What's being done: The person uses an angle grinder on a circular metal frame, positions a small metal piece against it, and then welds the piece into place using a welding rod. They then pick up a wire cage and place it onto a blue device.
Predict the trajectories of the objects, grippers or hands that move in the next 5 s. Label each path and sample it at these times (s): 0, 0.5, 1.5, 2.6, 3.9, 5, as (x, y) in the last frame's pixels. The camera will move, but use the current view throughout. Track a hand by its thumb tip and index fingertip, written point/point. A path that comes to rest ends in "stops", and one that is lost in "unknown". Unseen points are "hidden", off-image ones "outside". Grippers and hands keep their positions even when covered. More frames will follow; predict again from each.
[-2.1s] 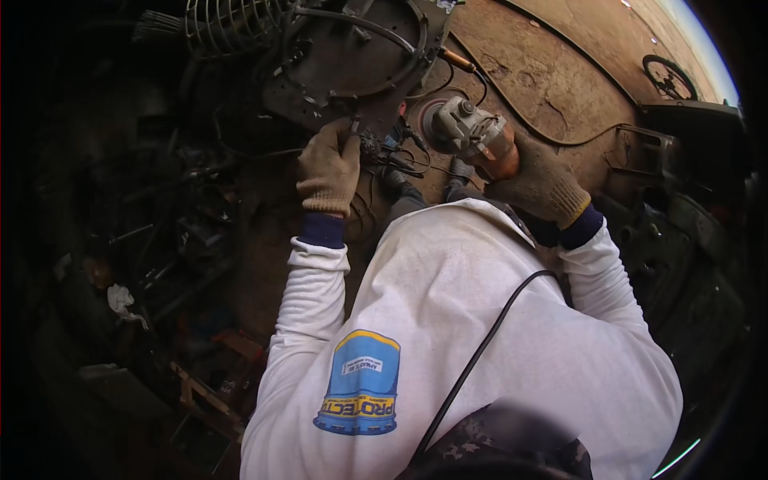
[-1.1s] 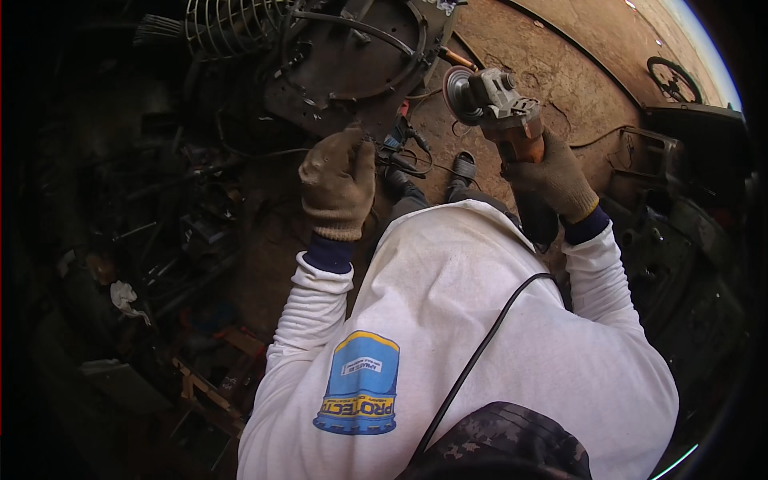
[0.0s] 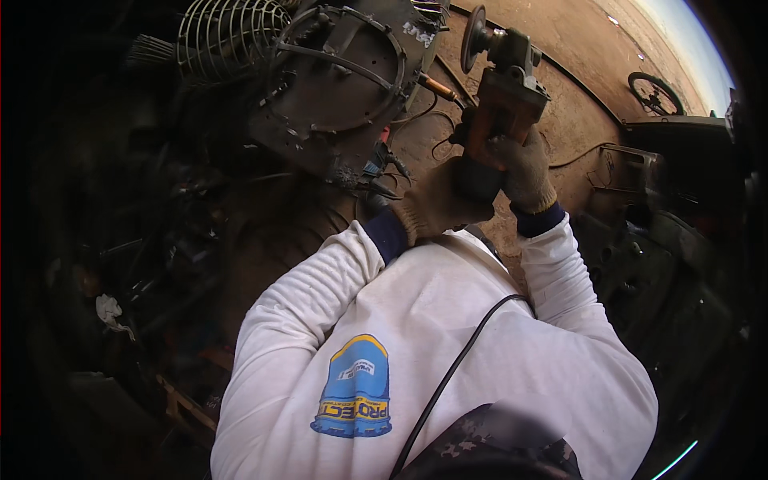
orange and black angle grinder: (502, 114) (501, 117) (502, 140) (493, 183) (490, 179) (488, 178)
small metal strip: hidden hidden (329, 156) (311, 132) (306, 144) (312, 133)
left hand: (477, 208)/(482, 201) (474, 192)/(468, 174) (323, 165)/(321, 159) (305, 138)/(304, 128) (296, 149)/(298, 137) (305, 138)/(306, 126)
right hand: (492, 141)/(478, 102) (466, 138)/(478, 121) (490, 153)/(489, 133) (475, 191)/(490, 171) stops

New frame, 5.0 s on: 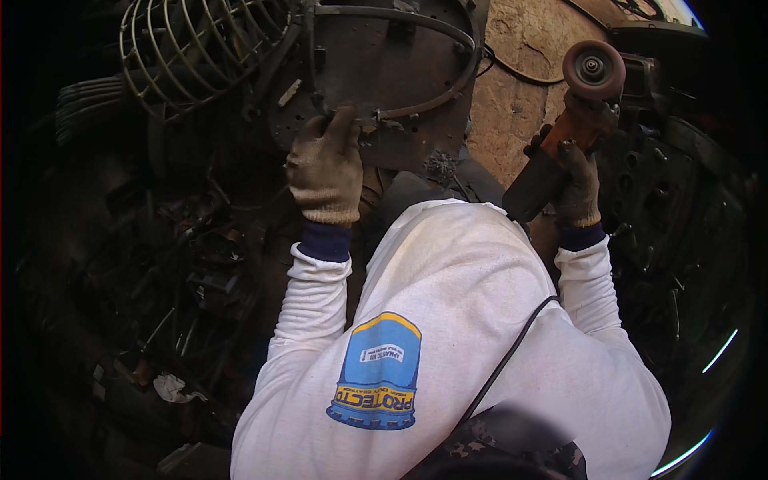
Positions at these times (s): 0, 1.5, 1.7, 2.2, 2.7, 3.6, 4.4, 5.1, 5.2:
left hand: (350, 129)/(348, 115) (342, 133)/(346, 115) (346, 137)/(345, 125) (349, 143)/(347, 125) (343, 131)/(345, 117) (349, 137)/(347, 122) (337, 137)/(338, 121) (337, 136)/(329, 125) (344, 145)/(332, 136)

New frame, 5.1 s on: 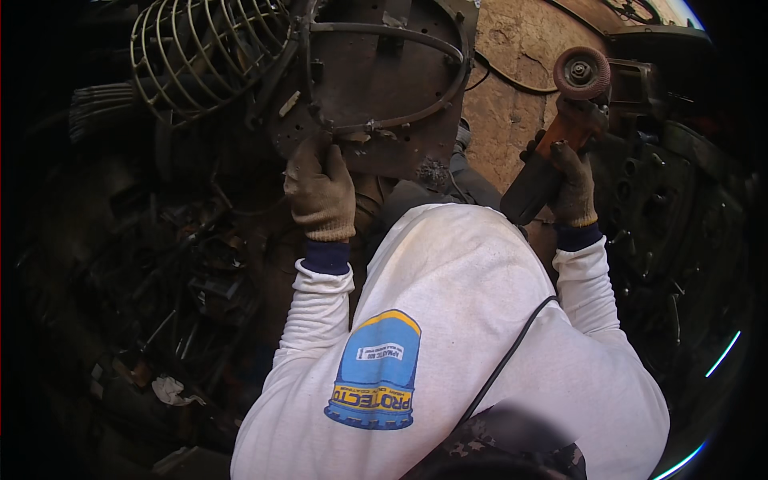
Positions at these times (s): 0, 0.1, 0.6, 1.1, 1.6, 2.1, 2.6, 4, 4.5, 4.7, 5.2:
orange and black angle grinder: (564, 136) (564, 135) (563, 134) (564, 131) (564, 123) (567, 115) stops
left hand: (335, 145)/(327, 134) (341, 153)/(330, 144) (366, 139)/(348, 143) (350, 139)/(338, 130) (343, 137)/(327, 129) (341, 133)/(327, 131) (338, 129)/(323, 129) (342, 133)/(327, 131) (342, 144)/(329, 137) stops

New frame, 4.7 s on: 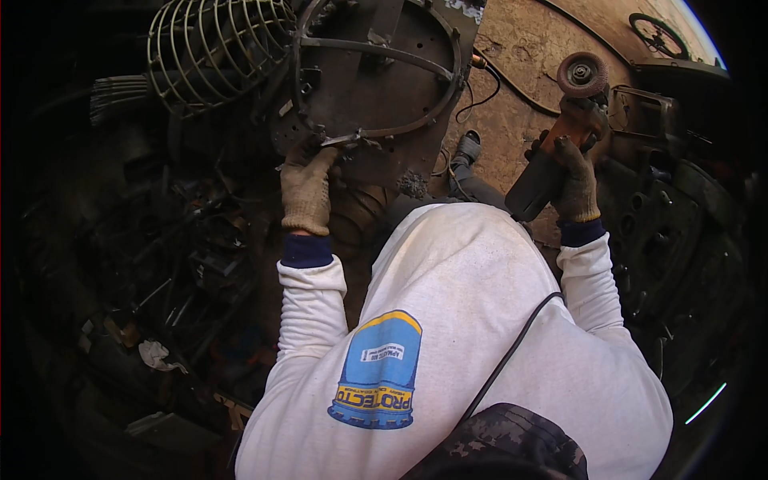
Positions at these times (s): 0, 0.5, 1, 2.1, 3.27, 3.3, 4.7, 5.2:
left hand: (332, 146)/(326, 137) (332, 143)/(323, 133) (330, 143)/(321, 131) (330, 137)/(322, 130) (337, 130)/(327, 124) (339, 129)/(328, 122) (346, 130)/(330, 126) (348, 130)/(329, 127)

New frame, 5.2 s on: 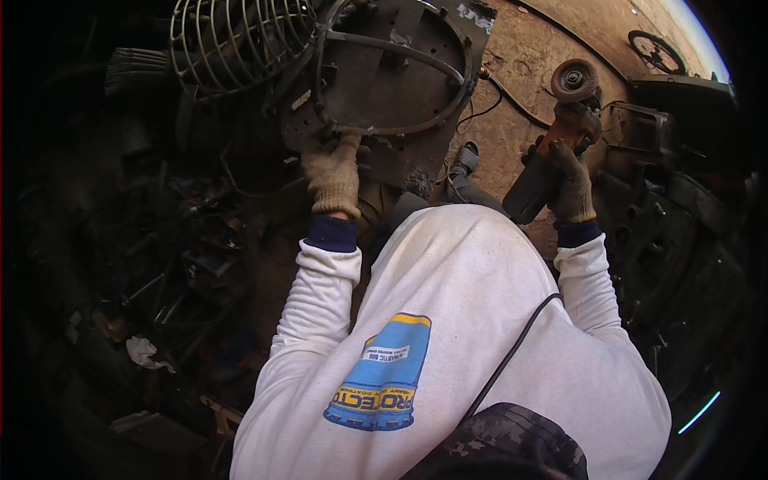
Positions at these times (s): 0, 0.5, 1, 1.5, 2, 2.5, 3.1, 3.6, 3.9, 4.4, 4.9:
right hand: (556, 145)/(549, 135) (554, 146)/(547, 135) (550, 147)/(546, 135) (547, 151)/(543, 138) (544, 155)/(540, 142) (546, 154)/(542, 143) (543, 153)/(537, 143) (547, 153)/(540, 143) (546, 151)/(540, 141) (544, 148)/(539, 139) (543, 142)/(537, 133)

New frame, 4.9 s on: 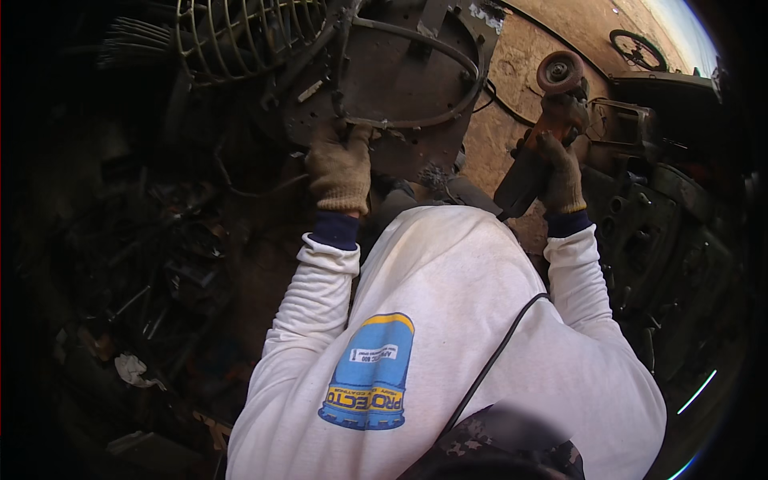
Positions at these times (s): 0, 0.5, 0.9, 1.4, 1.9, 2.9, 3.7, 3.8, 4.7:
orange and black angle grinder: (548, 134) (555, 97) (523, 60) (459, 0) outside hidden hidden hidden hidden
small metal strip: (364, 122) (351, 133) (329, 148) (323, 172) (317, 189) (344, 143) (359, 121) stops
left hand: (368, 124)/(353, 123) (358, 131)/(335, 124) (342, 142)/(309, 142) (329, 170)/(301, 168) (341, 186)/(308, 173) (343, 142)/(330, 141) (359, 120)/(353, 121) stops
right hand: (545, 136)/(537, 127) (547, 100)/(544, 93) (519, 65)/(512, 61) (463, 17)/(468, 2) outside (516, 83)/(526, 71) (380, 139)/(385, 116) (380, 135)/(385, 118) (380, 141)/(384, 108)

